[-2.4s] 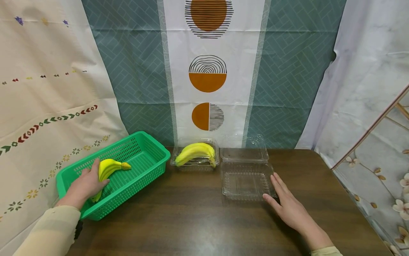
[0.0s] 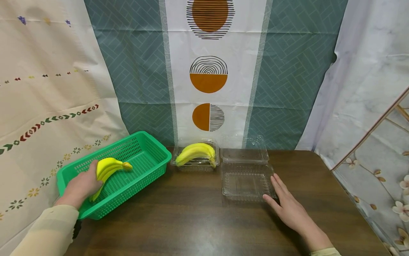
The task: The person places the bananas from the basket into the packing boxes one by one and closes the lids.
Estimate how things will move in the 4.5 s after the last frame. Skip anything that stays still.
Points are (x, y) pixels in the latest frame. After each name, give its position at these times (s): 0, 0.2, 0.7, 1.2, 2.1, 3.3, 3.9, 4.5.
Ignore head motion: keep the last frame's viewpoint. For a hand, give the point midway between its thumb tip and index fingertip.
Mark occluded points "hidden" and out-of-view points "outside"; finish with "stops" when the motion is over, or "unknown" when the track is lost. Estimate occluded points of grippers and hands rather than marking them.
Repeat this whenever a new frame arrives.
yellow banana bunch: (107, 169) (107, 167) (108, 164) (110, 159) (119, 152) (133, 145) (144, 141) (153, 141)
left hand: (94, 171) (92, 169) (93, 166) (94, 162) (105, 156) (121, 148) (132, 145) (143, 144)

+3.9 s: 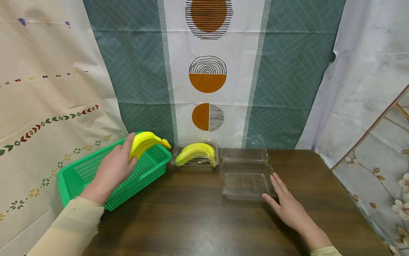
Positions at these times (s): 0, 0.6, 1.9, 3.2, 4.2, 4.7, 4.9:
yellow banana bunch: (143, 142) (153, 141) (175, 144) (197, 148) (214, 151) (222, 151) (227, 151)
left hand: (132, 145) (142, 144) (165, 147) (187, 152) (204, 154) (212, 154) (216, 154)

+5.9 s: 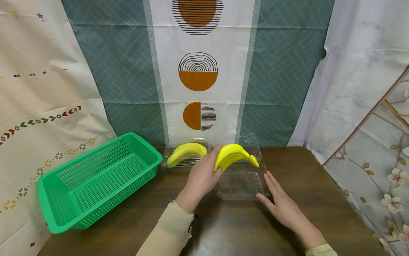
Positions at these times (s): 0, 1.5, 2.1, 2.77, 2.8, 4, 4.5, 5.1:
yellow banana bunch: (231, 154) (240, 162) (242, 166) (243, 168) (243, 169) (244, 171) (246, 172) (248, 173)
left hand: (220, 157) (229, 164) (231, 167) (232, 169) (232, 170) (233, 172) (237, 172) (241, 173)

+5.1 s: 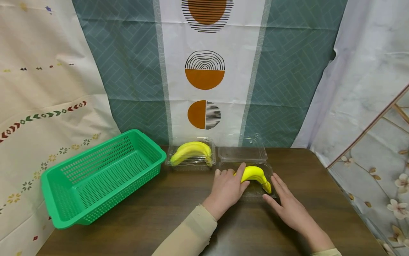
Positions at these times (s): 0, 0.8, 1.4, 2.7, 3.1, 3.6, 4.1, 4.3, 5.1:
left hand: (245, 174) (244, 170) (237, 164) (234, 161) (233, 160) unknown
right hand: (266, 185) (270, 187) (272, 172) (268, 165) unknown

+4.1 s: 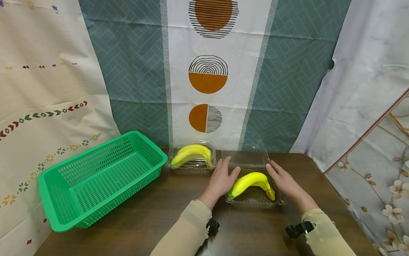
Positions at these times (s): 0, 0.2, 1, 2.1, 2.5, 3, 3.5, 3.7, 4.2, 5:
left hand: (233, 163) (233, 162) (232, 159) (231, 157) (231, 156) (232, 154) (233, 155) (233, 154) (233, 154) (230, 158)
right hand: (268, 164) (268, 163) (270, 159) (271, 157) (272, 157) (274, 156) (277, 156) (277, 156) (279, 157) (283, 160)

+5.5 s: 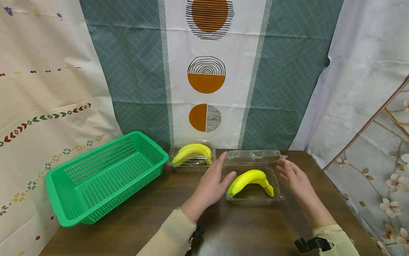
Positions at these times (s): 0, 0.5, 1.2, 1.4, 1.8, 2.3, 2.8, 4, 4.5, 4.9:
left hand: (229, 163) (230, 170) (232, 179) (232, 181) (233, 184) unknown
right hand: (281, 161) (283, 165) (284, 170) (283, 172) (283, 174) (281, 176) (279, 179) (277, 187) (278, 193) (279, 194)

